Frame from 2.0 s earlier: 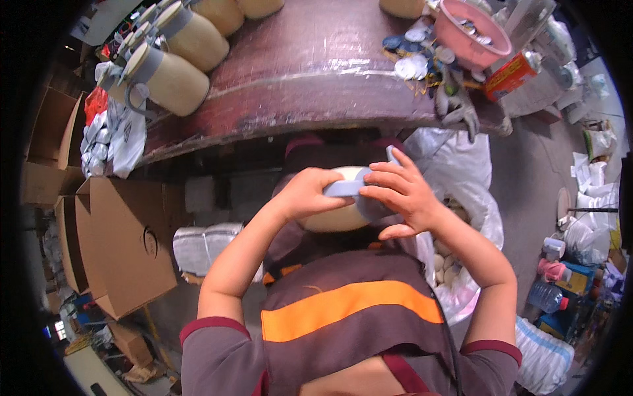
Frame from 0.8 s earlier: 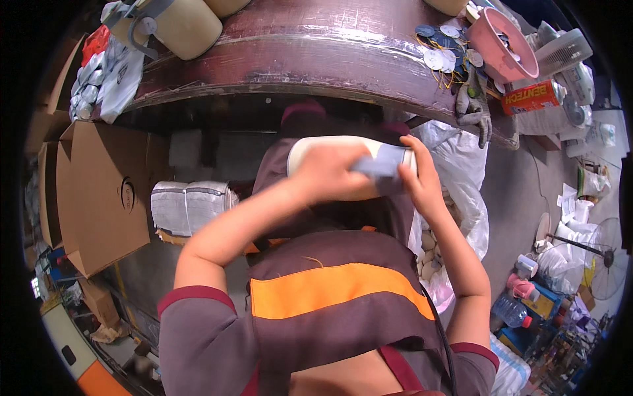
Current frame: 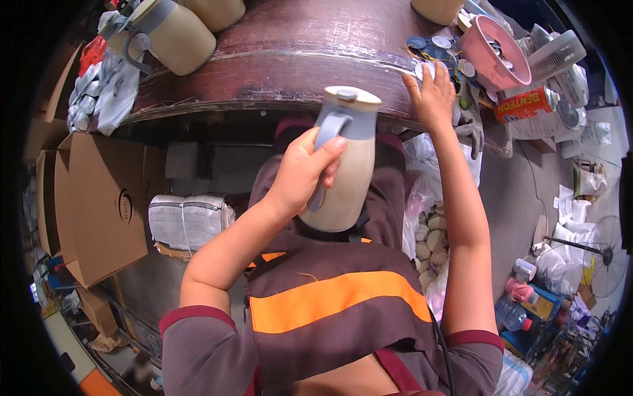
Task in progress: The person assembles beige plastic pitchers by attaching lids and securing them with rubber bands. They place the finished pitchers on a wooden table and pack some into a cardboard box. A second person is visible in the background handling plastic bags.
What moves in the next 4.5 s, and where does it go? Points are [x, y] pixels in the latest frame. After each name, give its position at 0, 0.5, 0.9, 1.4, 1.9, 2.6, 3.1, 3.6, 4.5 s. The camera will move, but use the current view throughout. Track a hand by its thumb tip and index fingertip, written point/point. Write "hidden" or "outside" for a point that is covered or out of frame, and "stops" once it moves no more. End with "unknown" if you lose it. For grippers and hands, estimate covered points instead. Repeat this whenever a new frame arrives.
beige pitcher with grey handle: [341, 168] [335, 156] [331, 160] [323, 160] [323, 160] [323, 175] [194, 55] [179, 39] [186, 44]
cream lid with grey lever: [353, 96] [321, 97] [320, 98] [317, 97] [317, 97] [328, 108] [159, 19] [148, 13] [158, 3]
round blue and white tag with band: [425, 72] [384, 114] [343, 159] [308, 147] [337, 146] [379, 126] [171, 66] hidden hidden
beige pitcher with grey handle: [437, 9] [437, 9] [437, 9] [437, 9] [437, 9] [437, 9] [437, 9] outside [352, 167]
left hand: [344, 144]/[345, 149] [310, 133]/[326, 136] [325, 156]/[323, 146] [296, 149]/[293, 140] [304, 160]/[307, 145] [314, 161]/[315, 152] [169, 68]/[168, 61] [180, 79]/[167, 79] [296, 134]/[294, 135]
right hand: [404, 83]/[421, 71] [389, 123]/[388, 116] [350, 158]/[347, 156] [370, 150]/[356, 151] [337, 154]/[339, 124] [386, 124]/[380, 116] [399, 75]/[399, 61] outside [416, 175]/[412, 172]

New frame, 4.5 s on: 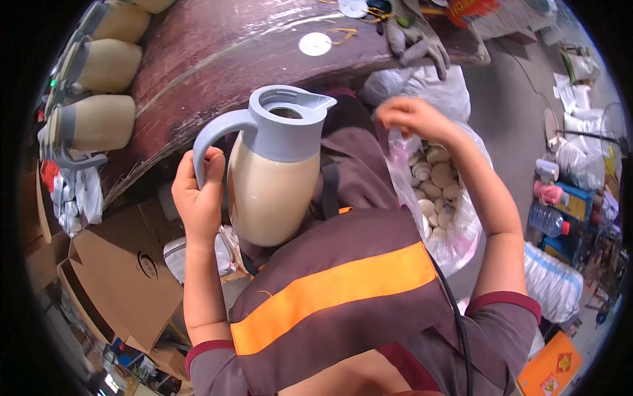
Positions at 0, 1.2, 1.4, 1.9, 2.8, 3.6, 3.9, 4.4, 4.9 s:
beige pitcher with grey handle: [275, 173] [307, 185] [294, 195] [287, 211] [279, 214] [257, 184] [242, 192] [257, 179] [265, 176]
cream lid with grey lever: hidden [356, 141] [351, 163] [297, 258] [313, 135] [214, 114] [188, 137] [199, 131] [197, 144]
round blue and white tag with band: [315, 44] [315, 44] [315, 44] [315, 44] [315, 44] [298, 100] [295, 116] [314, 123] [282, 162]
left hand: [220, 157]/[220, 157] [291, 191]/[289, 179] [288, 205]/[291, 184] [300, 139]/[300, 134] [300, 185]/[291, 176] [196, 179]/[225, 177] [184, 215]/[210, 209] [231, 166]/[251, 154] [263, 172]/[268, 161]
right hand: [383, 125]/[379, 123] [386, 165]/[384, 130] [346, 173]/[350, 121] [337, 241]/[302, 242] [318, 134]/[297, 108] [323, 140]/[323, 132] [308, 128]/[296, 110] [310, 126]/[309, 125] [286, 171]/[282, 167]

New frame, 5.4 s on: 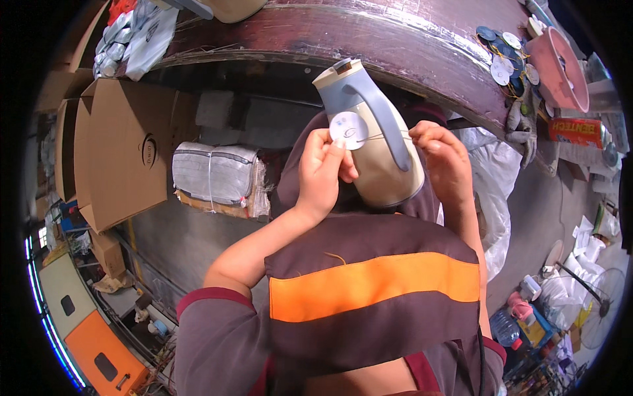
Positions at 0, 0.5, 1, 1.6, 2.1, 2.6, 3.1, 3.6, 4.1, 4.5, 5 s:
beige pitcher with grey handle: [376, 141] [376, 141] [337, 163] [206, 108] [165, 107] [174, 107] [171, 110] [171, 115] [146, 104] [117, 136] [129, 133]
cream lid with grey lever: [337, 72] [337, 72] [346, 74] [230, 97] hidden hidden hidden hidden hidden [110, 108] [118, 108]
round blue and white tag with band: [348, 130] [362, 125] [401, 88] [284, 110] hidden hidden hidden hidden hidden hidden [118, 104]
open cardboard box: [131, 150] [131, 150] [131, 150] [131, 150] [131, 150] [131, 150] [121, 148] [124, 144] [114, 145] stops
left hand: [341, 138]/[344, 139] [365, 141]/[366, 126] [316, 139]/[317, 127] [215, 115]/[215, 107] [172, 97]/[183, 83] [108, 100]/[103, 88] [151, 139]/[145, 126] [146, 139]/[138, 134] [103, 106]/[116, 106] [117, 86]/[123, 85] [119, 90]/[123, 96]
right hand: [429, 146]/[420, 142] [383, 143]/[388, 91] [399, 100]/[399, 92] [291, 122]/[289, 118] [173, 108]/[190, 96] [182, 123]/[188, 118] [174, 146]/[175, 140] [159, 156]/[161, 151] [127, 110]/[125, 101] [102, 117]/[99, 110] [150, 65]/[149, 59]

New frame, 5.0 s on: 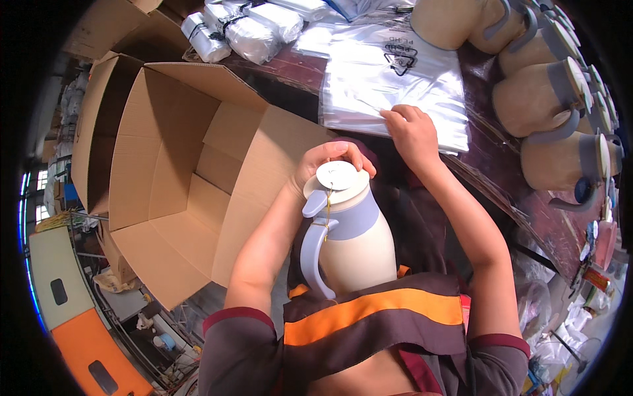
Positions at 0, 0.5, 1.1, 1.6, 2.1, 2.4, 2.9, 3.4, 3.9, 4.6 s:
beige pitcher with grey handle: [354, 243] [381, 235] stops
cream lid with grey lever: [336, 186] [410, 172] stops
round blue and white tag with band: [336, 175] [398, 162] [398, 162] [398, 162] [398, 162] [398, 162] [398, 162] [398, 162] hidden hidden
clear plastic bag: [396, 89] [394, 87] [394, 89] [394, 87] [394, 88] [397, 82] [401, 62] [401, 81] [379, 138] [340, 159]
left hand: [339, 143]/[355, 167] [331, 102]/[331, 105] [334, 110]/[333, 121] [367, 114]/[360, 98] [356, 125]/[357, 102] [384, 126]/[382, 108] [408, 99]/[402, 86] [363, 85]/[366, 100] [317, 213]/[315, 211] [294, 202]/[300, 204]
right hand: [386, 123]/[386, 109] [398, 119]/[396, 119] [385, 122]/[393, 118] [395, 105]/[394, 106] [393, 123]/[399, 115] [435, 82]/[427, 87] [418, 97]/[406, 97] [444, 108]/[439, 115] [423, 231]/[421, 232] [408, 243]/[409, 242]

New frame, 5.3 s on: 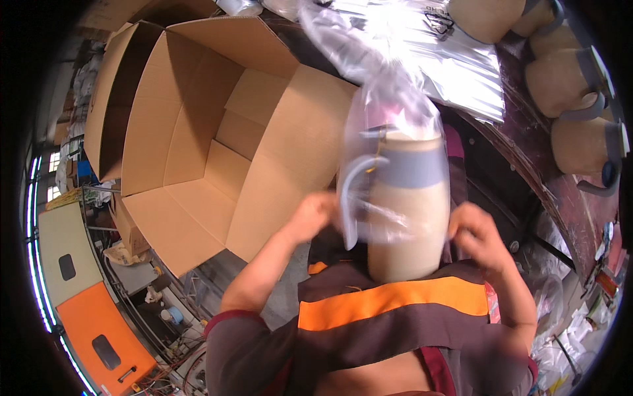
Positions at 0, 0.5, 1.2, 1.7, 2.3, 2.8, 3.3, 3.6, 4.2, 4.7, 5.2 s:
beige pitcher with grey handle: [405, 206] [349, 180] [272, 95] [269, 87] stops
cream lid with grey lever: [408, 138] [341, 92] [275, 84] [270, 83] stops
clear plastic bag: [388, 139] [341, 138] [257, 83] [248, 82] stops
beige pitcher with grey handle: [485, 15] [485, 15] [488, 0] [478, 92] [399, 191] [442, 194] [442, 194] [442, 194] [442, 194] [419, 207] [432, 198]
clear plastic bag: hidden hidden [430, 14] [430, 14] [436, 43] [436, 47] [439, 37] [450, 28] [430, 96] [424, 171] [447, 179]
left hand: [330, 211]/[343, 207] [292, 147]/[291, 138] [276, 115]/[271, 113] [319, 80]/[332, 66] [377, 107]/[399, 120] [425, 91]/[425, 69] [437, 63]/[430, 48] [441, 47]/[448, 48] [390, 168]/[394, 165] [381, 165]/[376, 150] [417, 152]/[418, 145]
right hand: [456, 237]/[452, 232] [433, 262]/[424, 248] unknown

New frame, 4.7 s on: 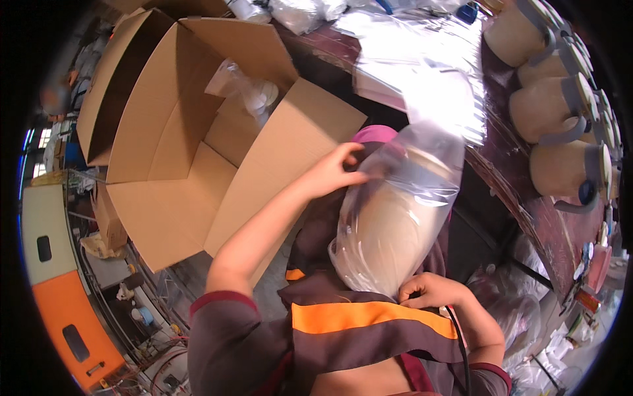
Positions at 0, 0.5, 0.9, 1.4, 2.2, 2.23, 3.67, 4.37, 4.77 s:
beige pitcher with grey handle: [398, 223] [411, 215] [198, 111] [265, 104] hidden hidden hidden hidden hidden
clear plastic bag: [405, 188] [428, 198] [177, 98] [245, 91] [230, 72] stops
beige pitcher with grey handle: hidden hidden hidden hidden [606, 206] [606, 206] hidden [598, 261] [559, 256]
left hand: [364, 179]/[361, 166] [400, 171]/[402, 164] [180, 123]/[178, 124] [260, 100]/[255, 103] [476, 223]/[485, 220] [479, 232]/[488, 229] [526, 241]/[539, 232] [523, 230]/[546, 217] [527, 242]/[547, 231]
right hand: [405, 308]/[407, 307] [404, 295]/[404, 292] [415, 233]/[411, 225] [438, 232]/[434, 230] [486, 266]/[481, 265] [490, 270]/[484, 269] unknown

